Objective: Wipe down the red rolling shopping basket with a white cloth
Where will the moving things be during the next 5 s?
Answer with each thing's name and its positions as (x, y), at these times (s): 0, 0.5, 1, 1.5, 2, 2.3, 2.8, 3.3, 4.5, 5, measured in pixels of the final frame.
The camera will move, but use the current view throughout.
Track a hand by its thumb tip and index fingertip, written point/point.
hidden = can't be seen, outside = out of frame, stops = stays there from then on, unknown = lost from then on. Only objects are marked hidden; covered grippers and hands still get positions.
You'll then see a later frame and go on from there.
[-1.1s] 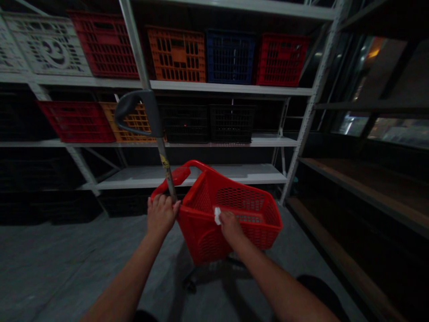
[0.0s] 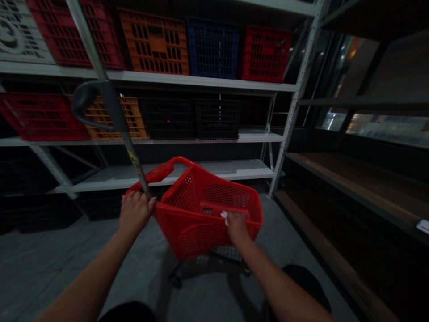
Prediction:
red plastic shopping cart: (204, 212) (208, 212) (200, 209) (196, 207) (197, 205) (197, 203) (197, 204) (194, 210) (190, 210) (196, 211)
white cloth: (225, 216) (179, 209) (252, 223) (233, 233) (235, 232) (242, 217) (246, 208) (241, 210) (239, 204) (237, 224)
left hand: (156, 199)/(149, 198) (159, 201)/(151, 200) (151, 196)/(141, 188) (221, 221)/(218, 226) (220, 218)/(216, 223) (222, 219)/(218, 224) (219, 223)/(215, 229) (205, 228)/(203, 235) (231, 243)/(225, 249) (219, 250)/(213, 254)
right hand: (230, 218)/(225, 218) (183, 209)/(181, 209) (257, 227)/(253, 229) (237, 237)/(231, 235) (241, 233)/(236, 233) (247, 222)/(243, 223) (251, 213)/(247, 213) (246, 215)/(242, 215) (245, 206)/(242, 207) (240, 225)/(235, 224)

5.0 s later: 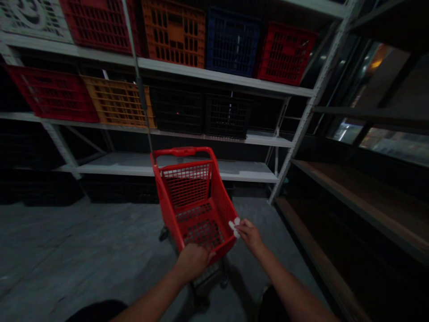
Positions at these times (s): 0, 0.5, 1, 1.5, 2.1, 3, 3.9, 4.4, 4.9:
red plastic shopping cart: (194, 207) (198, 209) (192, 211) (190, 213) (194, 211) (197, 210) (197, 209) (196, 214) (193, 218)
white cloth: (235, 226) (227, 230) (225, 226) (220, 208) (221, 211) (199, 236) (199, 222) (219, 205) (237, 197)
left hand: (214, 252)/(206, 255) (201, 250)/(192, 254) (211, 250)/(206, 248) (212, 253)/(206, 255) (211, 256)/(201, 258) (187, 267)/(179, 259) (188, 248)/(181, 252) (168, 257)/(162, 261) (156, 250)/(146, 255)
right hand: (238, 228)/(233, 227) (231, 235)/(225, 234) (224, 233)/(224, 232) (221, 212)/(220, 211) (221, 214)/(217, 214) (204, 242)/(195, 241) (204, 229)/(195, 226) (218, 212)/(211, 211) (237, 205)/(232, 201)

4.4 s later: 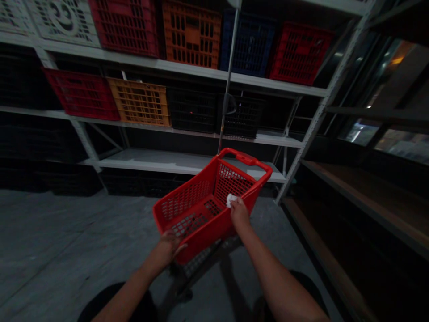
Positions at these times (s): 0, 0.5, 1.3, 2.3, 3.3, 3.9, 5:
white cloth: (231, 200) (249, 194) (256, 190) (270, 197) (264, 187) (266, 190) (269, 204)
left hand: (186, 244)/(180, 248) (175, 238)/(166, 242) (213, 212)/(205, 214) (233, 203)/(225, 206) (232, 208)/(225, 209) (230, 209)/(222, 211) (224, 206)/(224, 200)
right hand: (231, 207)/(224, 206) (249, 201)/(244, 197) (258, 197)/(254, 192) (267, 203)/(265, 197) (266, 186)/(264, 188) (268, 194)/(267, 196) (268, 209)/(265, 205)

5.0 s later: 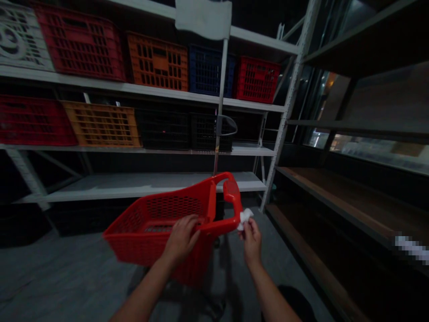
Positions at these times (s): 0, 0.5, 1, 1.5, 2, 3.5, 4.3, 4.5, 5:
red plastic shopping cart: (177, 227) (177, 223) (174, 223) (172, 225) (170, 227) (183, 216) stops
white cloth: (245, 217) (233, 208) (223, 191) (225, 189) (217, 194) (218, 214) (233, 193) (224, 201) (216, 192)
left hand: (200, 229)/(201, 221) (221, 223)/(216, 230) (222, 229)/(213, 229) (221, 230)/(212, 227) (220, 230)/(212, 230) (205, 224)/(199, 228) (202, 222)/(196, 224) (201, 222)/(195, 226) (197, 224)/(191, 226)
right hand: (245, 223)/(243, 220) (238, 214)/(233, 210) (230, 196)/(222, 193) (231, 195)/(223, 191) (220, 192)/(218, 196) (206, 235)/(216, 220) (234, 200)/(234, 190) (226, 211)/(227, 198) (219, 193)/(216, 197)

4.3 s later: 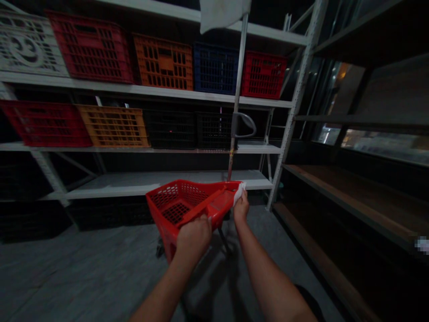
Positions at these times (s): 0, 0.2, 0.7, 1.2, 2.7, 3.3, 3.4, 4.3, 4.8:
red plastic shopping cart: (191, 213) (190, 213) (189, 212) (187, 217) (188, 218) (186, 220) (186, 220) (192, 216) (195, 215)
white cloth: (239, 191) (231, 200) (222, 190) (232, 193) (236, 203) (213, 205) (210, 205) (227, 211) (214, 220)
left hand: (210, 220)/(204, 222) (209, 220)/(203, 224) (204, 221)/(199, 223) (183, 221)/(176, 229) (213, 205)/(205, 201) (203, 209)/(200, 206) (201, 209)/(199, 205) (197, 209)/(198, 204) (198, 208)/(199, 203)
right hand: (240, 198)/(240, 188) (233, 209)/(233, 196) (226, 191)/(223, 195) (236, 195)/(230, 196) (232, 206)/(231, 202) (213, 205)/(214, 210) (210, 205)/(211, 209) (231, 209)/(228, 212) (216, 230)/(209, 227)

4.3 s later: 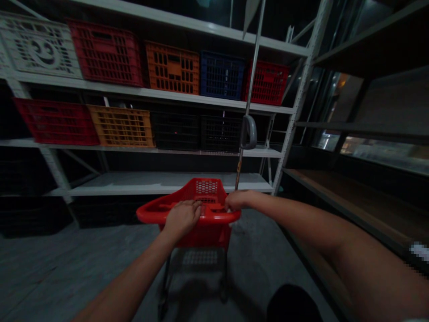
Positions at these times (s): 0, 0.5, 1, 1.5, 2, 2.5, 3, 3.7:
red plastic shopping cart: (196, 215) (199, 214) (199, 214) (201, 216) (201, 216) (201, 216) (202, 219) (210, 223)
white cloth: (229, 211) (217, 219) (239, 205) (237, 209) (229, 216) (216, 214) (201, 215) (204, 221)
left hand: (201, 208)/(202, 204) (202, 207)/(203, 203) (199, 208)/(200, 203) (189, 210)/(195, 205) (210, 220)/(209, 217) (219, 226)/(208, 228) (199, 228)/(189, 229) (195, 227)/(182, 230)
right hand: (234, 210)/(230, 213) (219, 229)/(212, 226) (239, 204)/(236, 207) (235, 210)/(232, 211) (231, 213)/(229, 216) (220, 215)/(222, 216) (200, 215)/(209, 213) (210, 225)/(203, 222)

